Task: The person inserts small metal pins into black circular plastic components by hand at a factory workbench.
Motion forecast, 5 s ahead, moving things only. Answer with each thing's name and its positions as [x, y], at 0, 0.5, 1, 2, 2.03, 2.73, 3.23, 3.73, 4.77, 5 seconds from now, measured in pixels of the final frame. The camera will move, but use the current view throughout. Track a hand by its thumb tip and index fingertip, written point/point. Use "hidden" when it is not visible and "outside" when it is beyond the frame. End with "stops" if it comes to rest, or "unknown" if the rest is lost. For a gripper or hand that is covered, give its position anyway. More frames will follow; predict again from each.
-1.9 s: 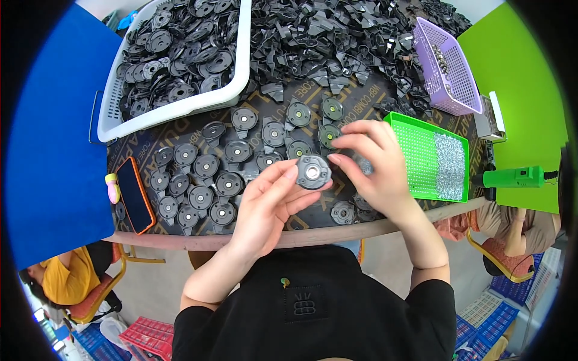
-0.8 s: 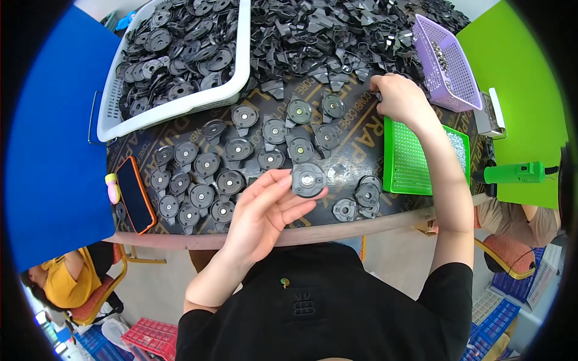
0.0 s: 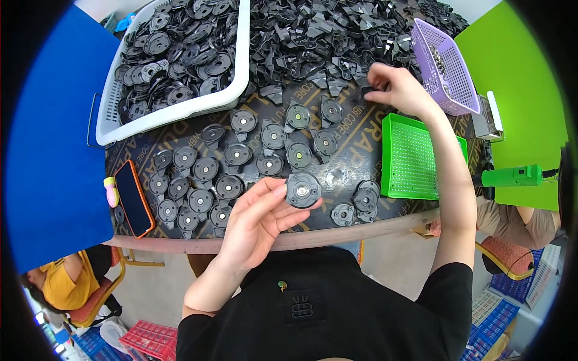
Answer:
black plastic disc: [303, 190] [302, 187] [315, 174] [331, 203] [333, 198] [322, 176] stops
black plastic disc: [343, 215] [343, 215] [343, 215] [343, 215] [343, 215] [347, 210] [347, 218] [335, 175] [318, 175] [324, 174]
black winged plastic bracket: [367, 93] [374, 92] [350, 134] hidden hidden hidden hidden hidden hidden hidden
black winged plastic bracket: hidden hidden hidden hidden hidden hidden hidden hidden [403, 76] [398, 115]
small metal pin: [303, 190] [302, 188] [315, 174] [331, 203] [331, 202] [322, 176] stops
small metal pin: hidden hidden hidden hidden hidden hidden hidden [337, 174] [318, 174] [324, 172]
left hand: [275, 185]/[293, 184] [279, 183]/[296, 182] [290, 173]/[307, 169] [319, 226]/[336, 211] [320, 223]/[336, 209] [333, 223]/[349, 203] [342, 220]/[348, 208] [322, 169]/[329, 160] [297, 167]/[315, 165] [301, 166]/[321, 159]
right hand: [372, 97]/[375, 82] [384, 103]/[384, 90] [371, 141]/[357, 121] [460, 58]/[463, 53] [454, 62]/[458, 57] [439, 75]/[438, 73] [444, 63]/[447, 62] [353, 183]/[354, 173] [406, 81]/[405, 64] [408, 115]/[411, 95]

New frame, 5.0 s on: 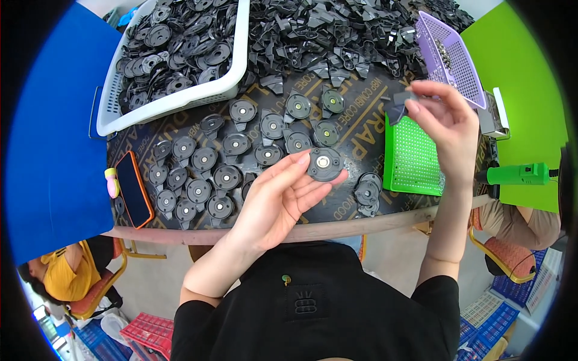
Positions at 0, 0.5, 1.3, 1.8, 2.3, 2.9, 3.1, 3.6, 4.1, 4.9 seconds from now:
black plastic disc: [323, 164] [329, 171] [325, 175] [326, 208] [314, 206] [311, 202] stops
black plastic disc: [368, 192] [368, 192] [368, 192] [368, 192] [368, 192] [370, 191] [370, 193] [343, 208] [326, 206] [329, 178]
black winged plastic bracket: [400, 105] [338, 169] [328, 174] [328, 209] hidden hidden hidden hidden hidden hidden
small metal pin: [323, 162] hidden hidden hidden [313, 205] hidden hidden hidden hidden hidden
left hand: [299, 155]/[321, 149] [304, 164]/[320, 165] [303, 165]/[321, 166] [322, 217]/[329, 190] [307, 231]/[314, 216] [368, 202]/[363, 187] [376, 208]/[370, 199] [343, 218]/[342, 196] [317, 204]/[324, 192] [308, 167]/[326, 160]
right hand: [411, 105]/[414, 85] [352, 178]/[367, 160] [345, 180]/[339, 169] [345, 222]/[339, 194] [438, 83]/[434, 75] [443, 71]/[447, 69] [442, 72]/[444, 68] [438, 69]/[437, 67] [444, 67]/[444, 63] [454, 64]/[459, 64]

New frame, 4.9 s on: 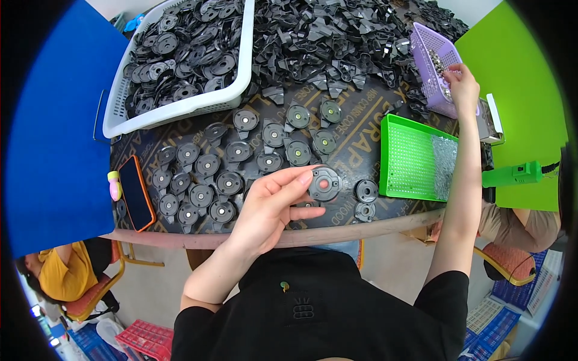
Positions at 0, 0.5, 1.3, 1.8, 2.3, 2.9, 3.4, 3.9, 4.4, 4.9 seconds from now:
black plastic disc: [323, 183] [323, 173] [310, 174] [318, 176] [322, 177] [320, 198] [332, 169] [343, 140] [353, 113] [353, 113]
black plastic disc: [366, 190] [366, 190] [366, 190] [366, 190] [366, 190] [366, 190] [366, 190] [366, 190] [364, 190] [310, 177]
black winged plastic bracket: hidden hidden [386, 100] [322, 175] [323, 175] [319, 198] hidden hidden hidden hidden
small metal pin: hidden [323, 171] [309, 173] hidden hidden hidden hidden hidden [354, 114] [354, 114]
left hand: [303, 173]/[320, 167] [301, 165]/[318, 160] [287, 166]/[305, 160] [299, 171]/[318, 164] [297, 169]/[318, 165] [315, 210]/[319, 194] [345, 124]/[352, 115] [356, 137]/[363, 114] [363, 198]/[363, 183] [301, 184]/[297, 167]
right hand: [444, 71]/[449, 70] [334, 180]/[336, 171] [391, 101]/[386, 83] [327, 187]/[335, 162] [327, 185]/[337, 163] [326, 217]/[331, 195] [420, 80]/[418, 70] [431, 73]/[428, 70] [426, 68]/[426, 66] [430, 63]/[433, 65]

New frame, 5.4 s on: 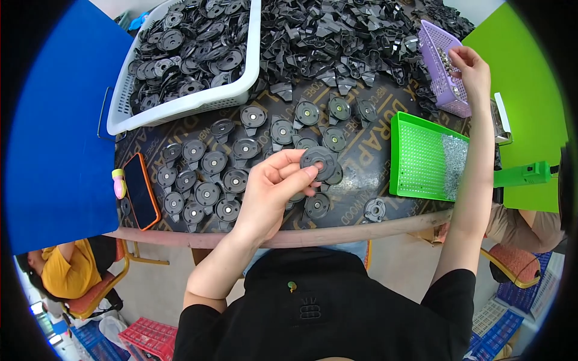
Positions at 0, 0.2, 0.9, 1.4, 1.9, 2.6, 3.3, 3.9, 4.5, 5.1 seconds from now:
black plastic disc: [318, 163] [316, 164] [319, 167] [317, 170] [318, 170] [305, 172] [305, 177] [318, 174] [323, 174] [332, 183]
black winged plastic bracket: hidden hidden hidden hidden hidden hidden hidden [408, 88] [362, 138] [335, 183]
small metal pin: hidden hidden [319, 165] hidden hidden [305, 172] [305, 177] [318, 174] [323, 174] hidden
left hand: [311, 170]/[315, 159] [309, 169]/[316, 155] [300, 163]/[320, 158] [296, 166]/[314, 163] [297, 168]/[312, 161] [284, 169]/[305, 162] [285, 173]/[305, 166] [296, 168]/[320, 163] [299, 170]/[320, 164] [312, 177]/[333, 172]
right hand: [451, 50]/[450, 49] [344, 155]/[348, 149] [337, 172]/[325, 158] [333, 174]/[324, 161] [333, 171]/[323, 162] [383, 54]/[378, 44] [393, 69]/[390, 60] [410, 89]/[407, 78] [380, 151]/[378, 126] [355, 190]/[349, 168]

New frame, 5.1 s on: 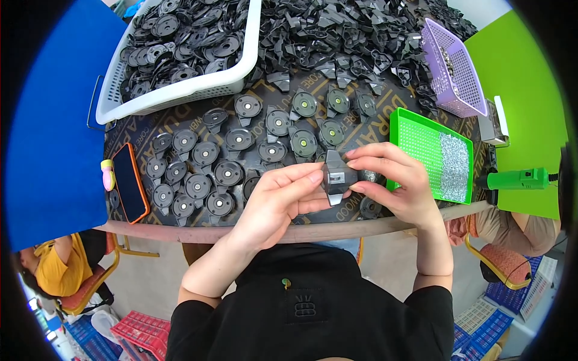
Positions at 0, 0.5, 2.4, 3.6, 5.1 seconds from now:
black plastic disc: [335, 178] [341, 172] [362, 133] stops
black plastic disc: [370, 208] [370, 208] [369, 196] [329, 164] [320, 162]
left hand: [315, 171]/[336, 166] [334, 184]/[340, 165] [373, 205]/[376, 185] [328, 174]/[332, 149] [297, 153]/[322, 152]
right hand: [358, 186]/[354, 163] [448, 66]/[448, 57] [450, 74]/[453, 75] [380, 98]/[372, 90] [392, 62]/[389, 53]

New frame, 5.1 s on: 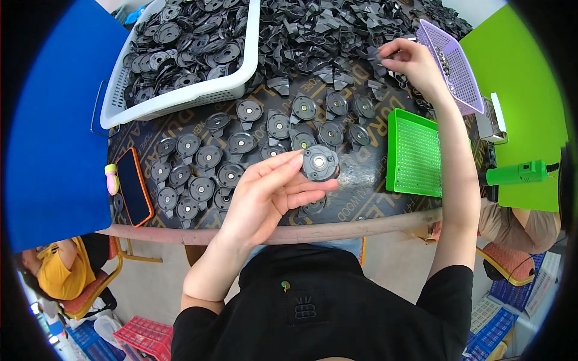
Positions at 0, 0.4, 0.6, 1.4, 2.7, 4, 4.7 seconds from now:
black plastic disc: [319, 163] [335, 171] [337, 177] [358, 175] [356, 163] stops
black plastic disc: hidden hidden hidden hidden hidden [275, 158] [311, 169]
black winged plastic bracket: [377, 61] [363, 157] [338, 176] hidden hidden hidden hidden
small metal pin: [319, 162] [336, 171] hidden hidden [356, 163] stops
left hand: [296, 154]/[320, 154] [313, 163]/[333, 161] [318, 170]/[338, 166] [344, 200]/[361, 182] [294, 15]/[288, 2] [267, 146]/[282, 132] [289, 160]/[300, 167]
right hand: [386, 64]/[383, 56] [373, 166]/[379, 139] [350, 186]/[354, 168] [452, 62]/[456, 57] [442, 70]/[441, 69] [442, 74]/[440, 70] [453, 62]/[452, 62]

